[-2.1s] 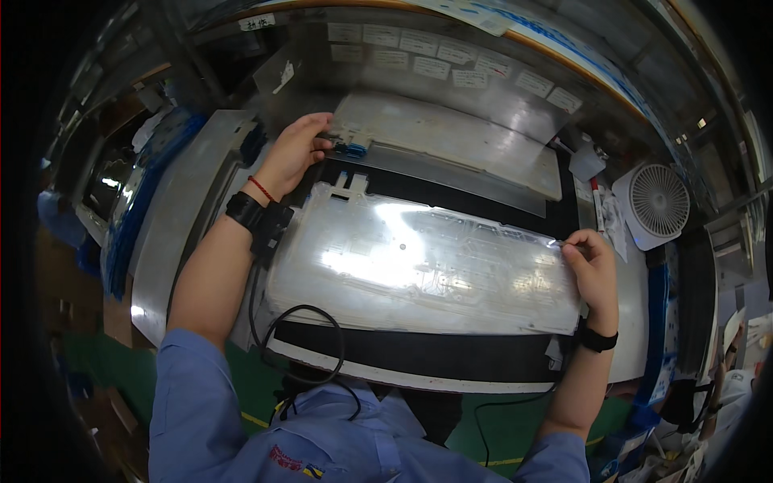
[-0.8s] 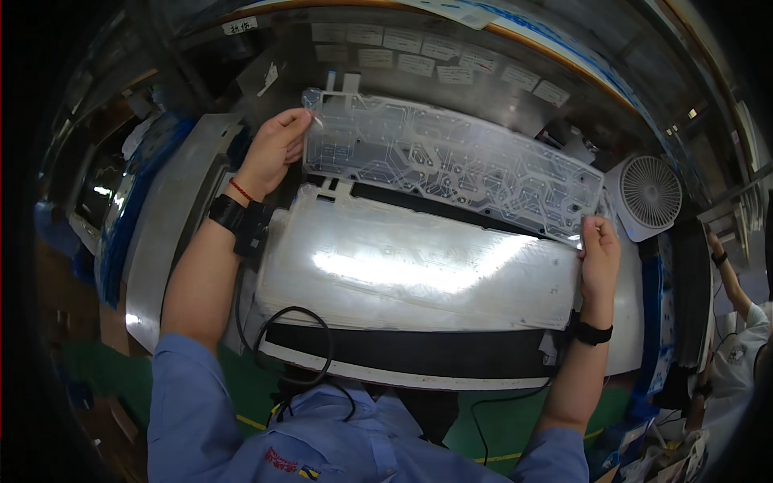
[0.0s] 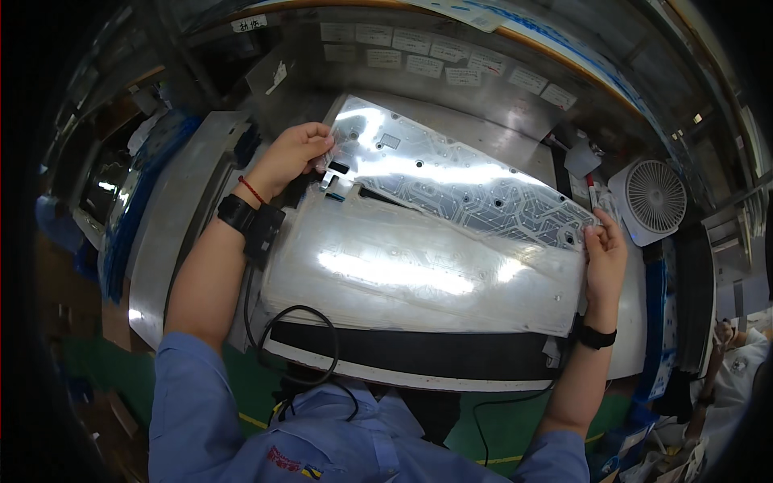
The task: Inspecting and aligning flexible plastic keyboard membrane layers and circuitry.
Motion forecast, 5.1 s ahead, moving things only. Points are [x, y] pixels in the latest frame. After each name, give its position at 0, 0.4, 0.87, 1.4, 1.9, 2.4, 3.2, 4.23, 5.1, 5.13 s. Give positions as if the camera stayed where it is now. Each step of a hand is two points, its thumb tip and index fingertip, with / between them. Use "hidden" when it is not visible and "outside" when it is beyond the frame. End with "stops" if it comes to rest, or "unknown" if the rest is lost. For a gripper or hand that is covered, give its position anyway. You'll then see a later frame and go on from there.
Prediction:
clear keyboard circuit membrane: [457, 179] [448, 145] [453, 134] [453, 134] [453, 134] hidden hidden hidden hidden hidden
clear keyboard circuit membrane: [425, 266] [425, 266] [427, 263] [445, 212] [450, 183] [467, 166] [455, 151] [450, 137] stops
clear keyboard circuit membrane: hidden hidden hidden hidden [426, 264] [426, 264] [426, 264] [428, 260] [445, 212] [445, 212]
left hand: [330, 139]/[337, 138] [313, 123]/[323, 120] [310, 120]/[323, 122] [332, 137]/[339, 150] [322, 128]/[329, 134] [316, 120]/[326, 127] [318, 126]/[327, 125] [316, 123]/[326, 124] [333, 131]/[343, 148] [336, 135]/[343, 150]
right hand: [588, 228]/[594, 210] [580, 226]/[585, 213] [554, 254]/[552, 250] [574, 235]/[573, 234] [593, 223]/[583, 227] [609, 224]/[600, 228] [598, 223]/[596, 213] [559, 254]/[557, 239] [584, 229]/[581, 225] [584, 229]/[581, 225]

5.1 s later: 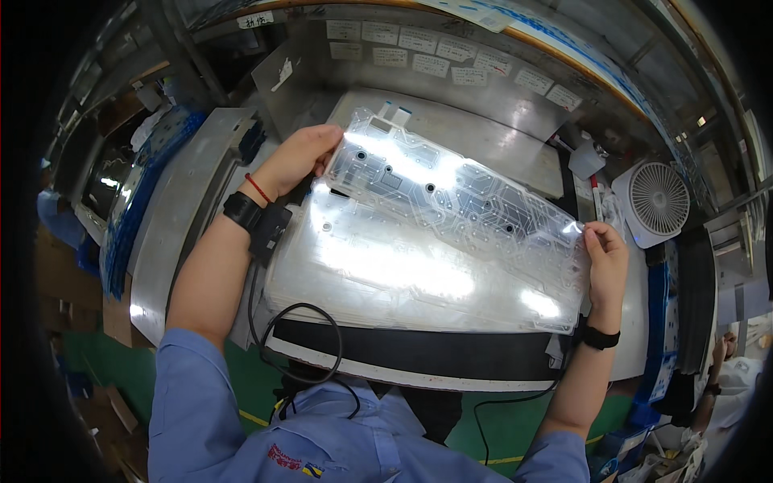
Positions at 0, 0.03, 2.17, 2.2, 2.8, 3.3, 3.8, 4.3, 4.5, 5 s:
clear keyboard circuit membrane: [451, 211] [450, 211] [456, 134] stops
clear keyboard circuit membrane: hidden hidden [431, 260] [431, 260] [439, 244] [454, 208] [466, 174] [478, 157] [473, 182] [464, 182]
left hand: [340, 129]/[349, 145] [342, 133]/[349, 148] [318, 119]/[327, 115] [318, 119]/[327, 115] [330, 121]/[344, 135] [344, 142]/[351, 148] [336, 127]/[344, 134] [326, 119]/[336, 126] [316, 108]/[333, 122] [324, 120]/[329, 128]
right hand: [588, 231]/[585, 227] [588, 230]/[585, 226] [580, 232]/[576, 226] [575, 236]/[572, 230] [580, 236]/[578, 240] [597, 226]/[591, 227] [603, 224]/[594, 227] [613, 225]/[603, 227] [621, 224]/[610, 222] [607, 227]/[613, 209]

